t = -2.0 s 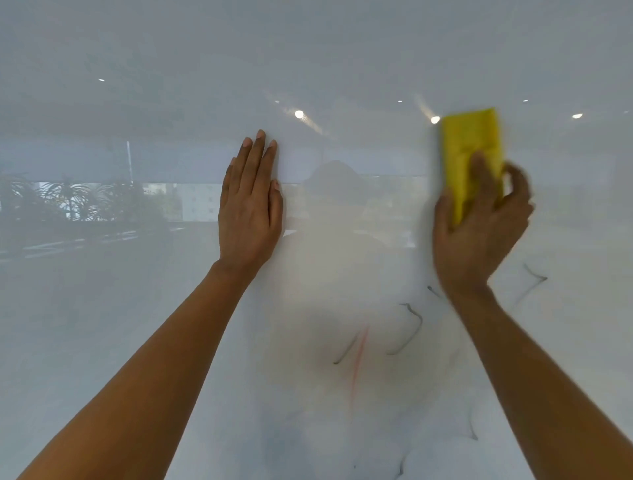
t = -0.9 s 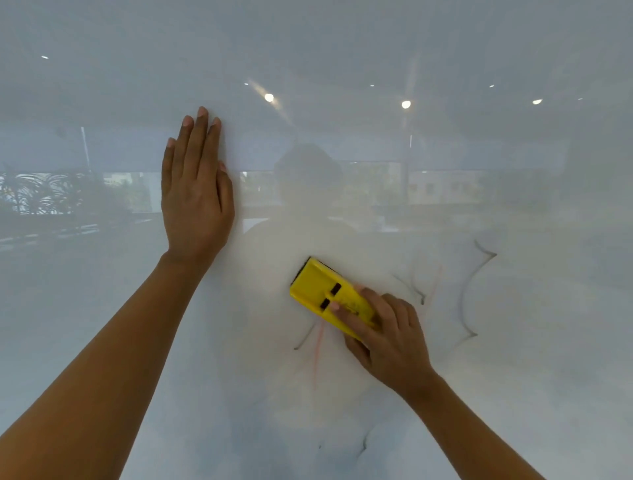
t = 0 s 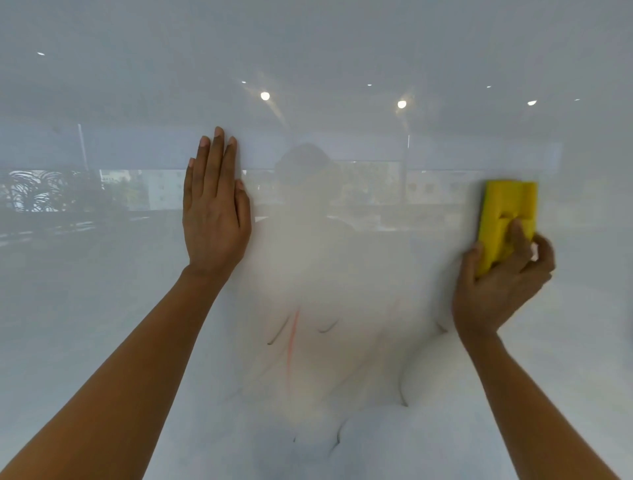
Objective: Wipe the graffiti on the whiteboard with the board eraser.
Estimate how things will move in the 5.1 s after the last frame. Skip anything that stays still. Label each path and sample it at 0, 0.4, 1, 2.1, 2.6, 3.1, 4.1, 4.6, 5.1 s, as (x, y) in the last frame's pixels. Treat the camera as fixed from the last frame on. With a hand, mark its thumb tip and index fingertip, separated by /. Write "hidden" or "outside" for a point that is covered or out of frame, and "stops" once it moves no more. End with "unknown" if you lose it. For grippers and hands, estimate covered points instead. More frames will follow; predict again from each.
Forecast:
yellow board eraser: (507, 228) (374, 314) (345, 335) (309, 261) (238, 266) (273, 394) (357, 355) (373, 394) (340, 411)
left hand: (229, 179)/(221, 138) (229, 180)/(221, 139) (230, 180)/(222, 140) (225, 179)/(224, 141) (209, 169)/(221, 141) (222, 185)/(220, 145) (233, 243)/(228, 205) stops
right hand: (479, 240)/(516, 219) (382, 331)/(382, 306) (357, 351)/(350, 327) (305, 287)/(306, 258) (245, 295)/(224, 267) (291, 409)/(262, 398) (354, 376)/(356, 354) (395, 401)/(386, 385) (344, 434)/(333, 415)

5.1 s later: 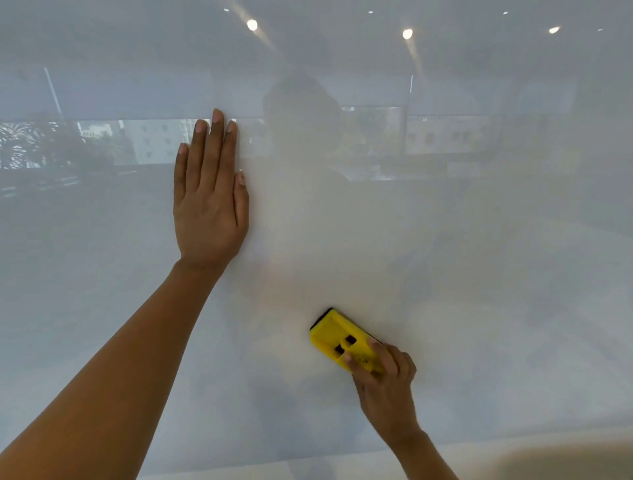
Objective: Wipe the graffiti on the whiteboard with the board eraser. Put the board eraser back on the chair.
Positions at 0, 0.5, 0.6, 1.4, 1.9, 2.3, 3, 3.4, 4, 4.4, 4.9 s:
yellow board eraser: (348, 343) (505, 183) (379, 208) (300, 8) outside outside outside (197, 72) (276, 275) (379, 130) (414, 186)
left hand: (229, 171)/(219, 123) (231, 171)/(221, 122) (231, 171)/(220, 122) (229, 163)/(225, 119) (161, 59)/(154, 2) (161, 62)/(157, 6) (156, 54)/(156, 5) (103, 47)/outside (139, 72)/(142, 37) (213, 109)/(198, 68) (395, 208)/(384, 137)
right hand: (352, 364)/(341, 347) (452, 207)/(488, 187) (369, 243)/(381, 211) (306, 64)/outside outside outside outside (227, 113)/(192, 59) (314, 286)/(274, 274) (390, 167)/(388, 123) (441, 222)/(441, 179)

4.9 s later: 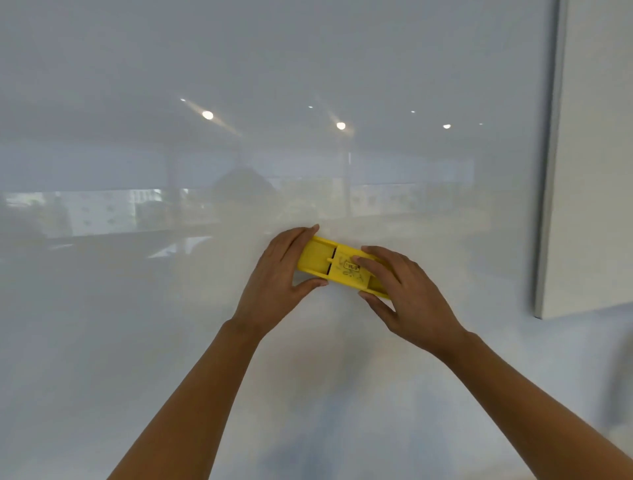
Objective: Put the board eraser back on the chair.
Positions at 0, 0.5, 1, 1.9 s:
yellow board eraser: (344, 265) (499, 367) outside outside
left hand: (332, 283)/(319, 230) (473, 375)/(470, 328) outside outside
right hand: (367, 292)/(362, 260) (519, 398)/(516, 351) outside outside

